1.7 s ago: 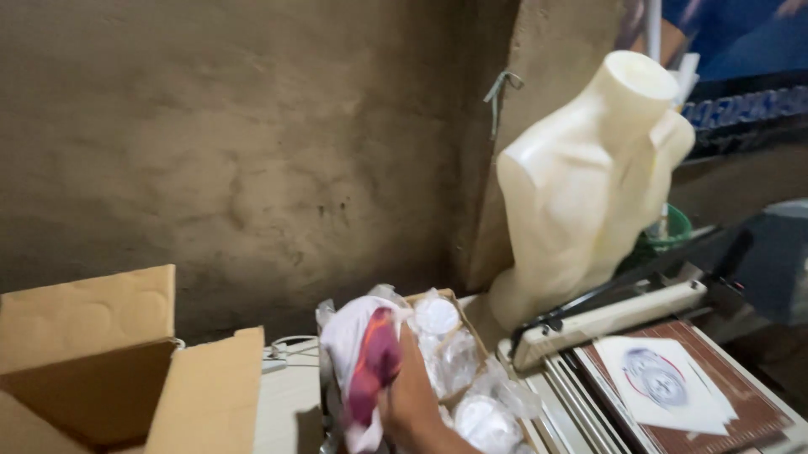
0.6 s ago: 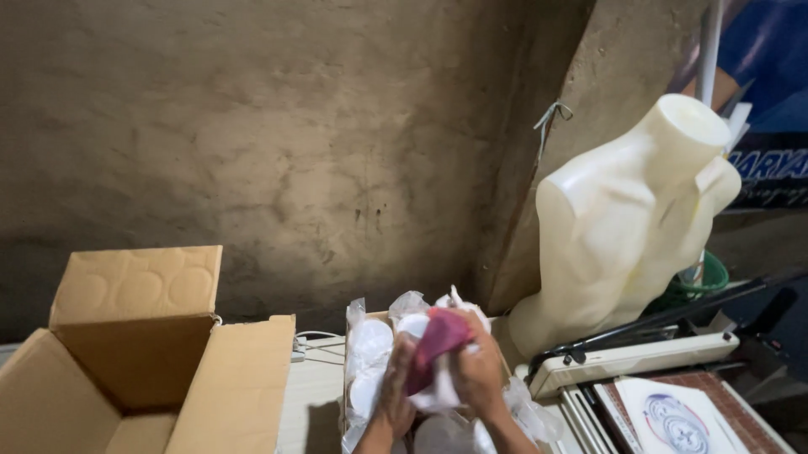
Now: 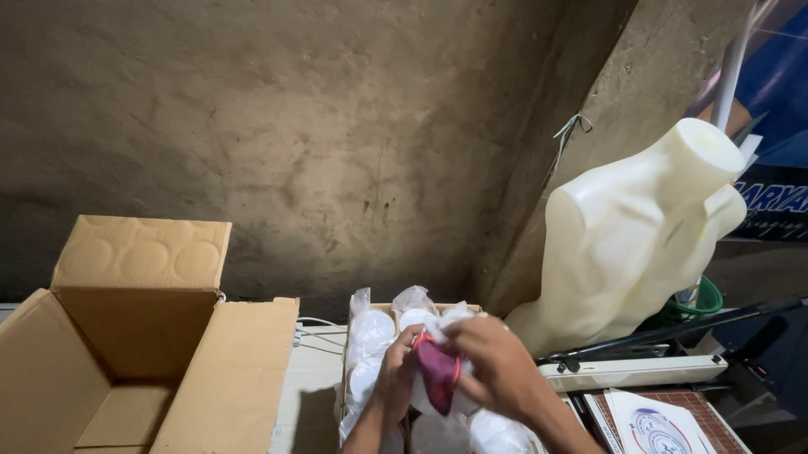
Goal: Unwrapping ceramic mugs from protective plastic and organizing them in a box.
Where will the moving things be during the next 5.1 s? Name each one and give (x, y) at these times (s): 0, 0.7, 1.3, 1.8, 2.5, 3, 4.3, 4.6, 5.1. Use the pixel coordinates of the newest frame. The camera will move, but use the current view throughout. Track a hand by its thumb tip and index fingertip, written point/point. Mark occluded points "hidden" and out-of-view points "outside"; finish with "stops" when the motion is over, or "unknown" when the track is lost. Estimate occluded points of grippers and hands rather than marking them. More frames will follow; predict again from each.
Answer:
red and white cloth: (437, 368) (468, 340) (442, 365) (431, 392) (431, 393) (438, 356) (449, 355) (428, 398) (482, 334)
white ceramic mug: (420, 385) (435, 334) (440, 337) (435, 355) (438, 356) (411, 345) (437, 333) (430, 356) (454, 375)
left hand: (417, 346)/(439, 332) (427, 342)/(417, 307) (413, 338)/(420, 307) (406, 333)/(426, 319) (405, 330)/(432, 332) (390, 334)/(409, 312) (419, 343)/(417, 317) (403, 327)/(426, 322) (399, 337)/(435, 332)
right hand: (452, 370)/(452, 352) (479, 317)/(457, 323) (448, 359)/(438, 351) (442, 406)/(428, 364) (440, 409)/(426, 372) (447, 373)/(434, 365) (449, 344)/(436, 350) (425, 405)/(415, 371) (466, 333)/(461, 326)

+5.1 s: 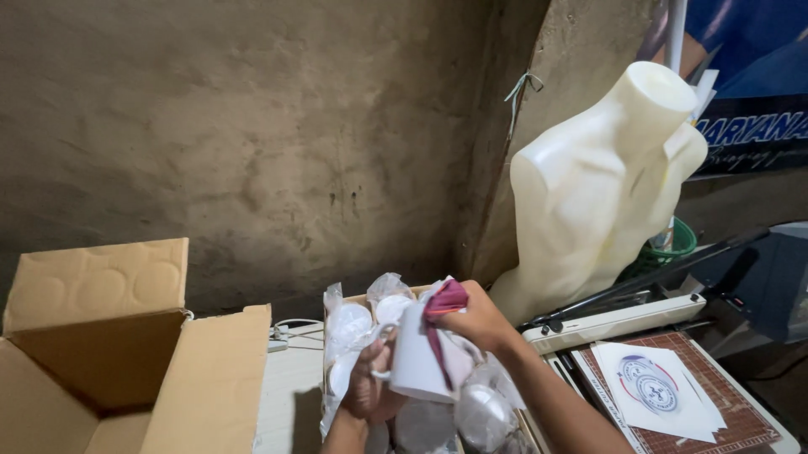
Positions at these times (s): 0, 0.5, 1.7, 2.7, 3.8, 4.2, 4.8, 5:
red and white cloth: (447, 315) (391, 323) (407, 369) (428, 331) (418, 311) (408, 293) (394, 411) (399, 429)
white ceramic mug: (424, 359) (378, 332) (385, 374) (391, 332) (384, 323) (382, 329) (349, 312) (365, 319)
left hand: (365, 332)/(403, 320) (374, 338)/(393, 315) (370, 334)/(400, 329) (378, 331)/(388, 312) (379, 334)/(373, 308) (350, 325)/(383, 302) (315, 334)/(339, 311) (322, 327)/(349, 307)
right hand: (431, 317)/(426, 310) (402, 364)/(385, 323) (432, 395)/(412, 371) (411, 354)/(410, 335) (406, 333)/(415, 296) (410, 308)/(401, 293) (434, 424)/(411, 387) (446, 408)/(425, 375)

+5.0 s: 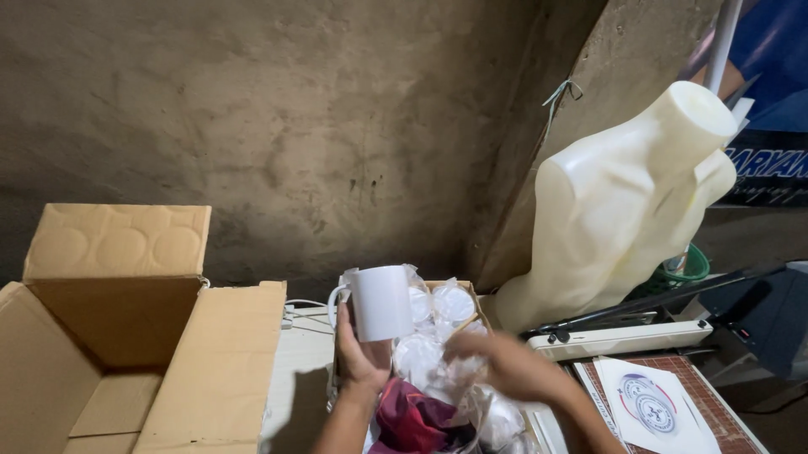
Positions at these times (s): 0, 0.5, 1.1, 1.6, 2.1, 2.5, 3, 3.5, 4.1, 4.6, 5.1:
white ceramic mug: (380, 303) (390, 315) (378, 320) (409, 325) (474, 298) (458, 303) (491, 296) (471, 298) (459, 286) (448, 295) (430, 302)
clear plastic bag: (465, 343) (457, 286) (418, 283) (409, 266) (396, 313) (399, 313) (405, 299) (408, 298) (396, 292) (392, 304) (398, 301)
left hand: (337, 306)/(364, 289) (348, 308)/(385, 296) (367, 315)/(389, 302) (362, 312)/(384, 296) (369, 306)/(362, 292) (363, 306)/(365, 291) (354, 310)/(350, 296) (413, 334)/(411, 284) (384, 313)/(386, 300) (377, 308)/(398, 294) (367, 300)/(379, 288)
right hand: (457, 400)/(438, 365) (485, 268)/(484, 261) (455, 287)/(446, 313) (415, 334)/(430, 286) (510, 288)/(463, 273) (492, 291)/(446, 288) (532, 291)/(483, 273) (515, 289)/(460, 275) (491, 302)/(469, 275) (465, 313)/(464, 283) (417, 321)/(461, 279)

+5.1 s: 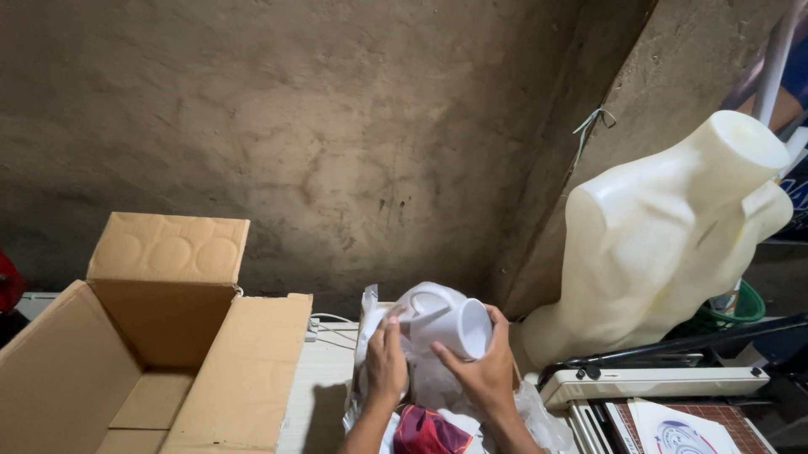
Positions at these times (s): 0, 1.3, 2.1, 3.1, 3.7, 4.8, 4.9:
white ceramic mug: (451, 327) (459, 315) (466, 312) (423, 318) (424, 321) (433, 334) (433, 332)
clear plastic bag: (419, 323) (450, 300) (459, 316) (437, 325) (429, 308) (434, 327) (430, 325)
left hand: (389, 320)/(401, 309) (463, 358)/(442, 331) (409, 317)/(412, 310) (383, 309)/(423, 304) (382, 312)/(423, 302) (399, 313)/(445, 318) (399, 314)/(441, 319)
right hand: (437, 345)/(483, 305) (490, 323)/(456, 316) (476, 334)/(477, 305) (461, 295)/(477, 269) (454, 347)/(468, 298) (454, 284)/(455, 280) (451, 292)/(457, 297)

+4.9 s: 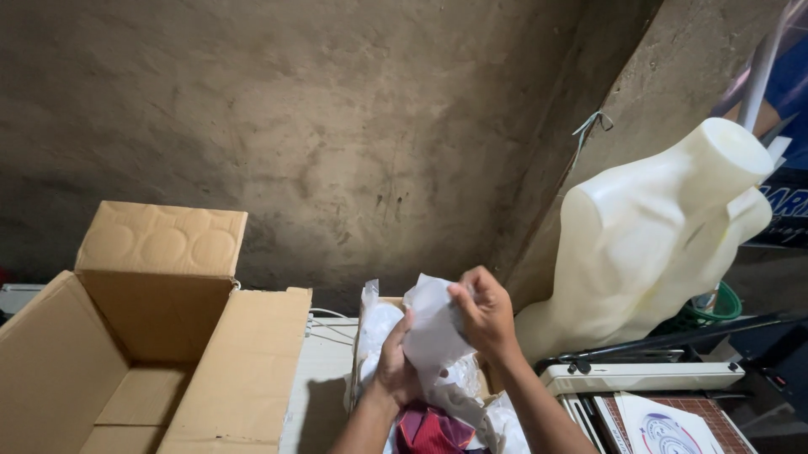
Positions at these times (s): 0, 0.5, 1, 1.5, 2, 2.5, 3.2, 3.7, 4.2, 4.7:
white ceramic mug: (437, 328) (453, 324) (513, 329) (514, 354) (491, 372) stops
clear plastic bag: (434, 320) (451, 319) (518, 325) (527, 358) (494, 371) stops
white ceramic mug: hidden hidden hidden (454, 374) (454, 374) (454, 374) (432, 372) (431, 372) (449, 334) (437, 332)
clear plastic bag: hidden hidden hidden (456, 373) (456, 373) (456, 373) (431, 371) (429, 371) (450, 331) (444, 327)
left hand: (404, 309)/(444, 315) (428, 313)/(445, 305) (512, 344)/(473, 296) (514, 384)/(494, 332) (498, 354)/(478, 316) (403, 312)/(407, 312) (398, 315)/(405, 313) (399, 314)/(406, 314) (390, 307)/(401, 311) (395, 306)/(426, 305)
right hand: (457, 288)/(461, 294) (478, 319)/(480, 297) (531, 334)/(518, 323) (532, 339)/(532, 324) (511, 335)/(505, 323) (436, 363)/(422, 351) (416, 402)/(436, 364) (411, 397)/(424, 353) (456, 334)/(464, 304) (465, 327)/(466, 319)

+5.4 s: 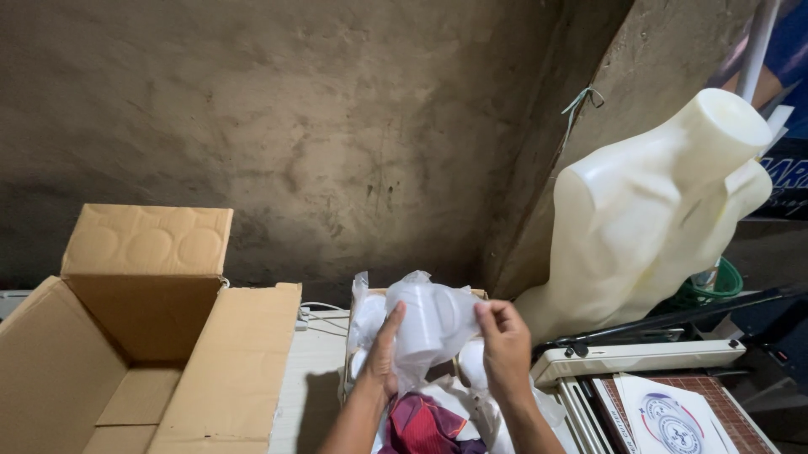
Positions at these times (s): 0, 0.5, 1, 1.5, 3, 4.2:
white ceramic mug: (422, 323) (417, 324) (410, 318) (406, 321) (476, 297) (400, 306)
clear plastic bag: (432, 323) (426, 321) (424, 312) (422, 323) (444, 343) (427, 363)
left hand: (400, 304)/(427, 306) (390, 297)/(419, 293) (378, 296)/(415, 292) (376, 295)/(416, 289) (434, 371)/(427, 360) (385, 295)/(418, 295)
right hand: (479, 306)/(474, 311) (493, 282)/(494, 267) (467, 303)/(462, 315) (454, 319)/(454, 325) (518, 306)/(498, 299) (481, 323)/(475, 305)

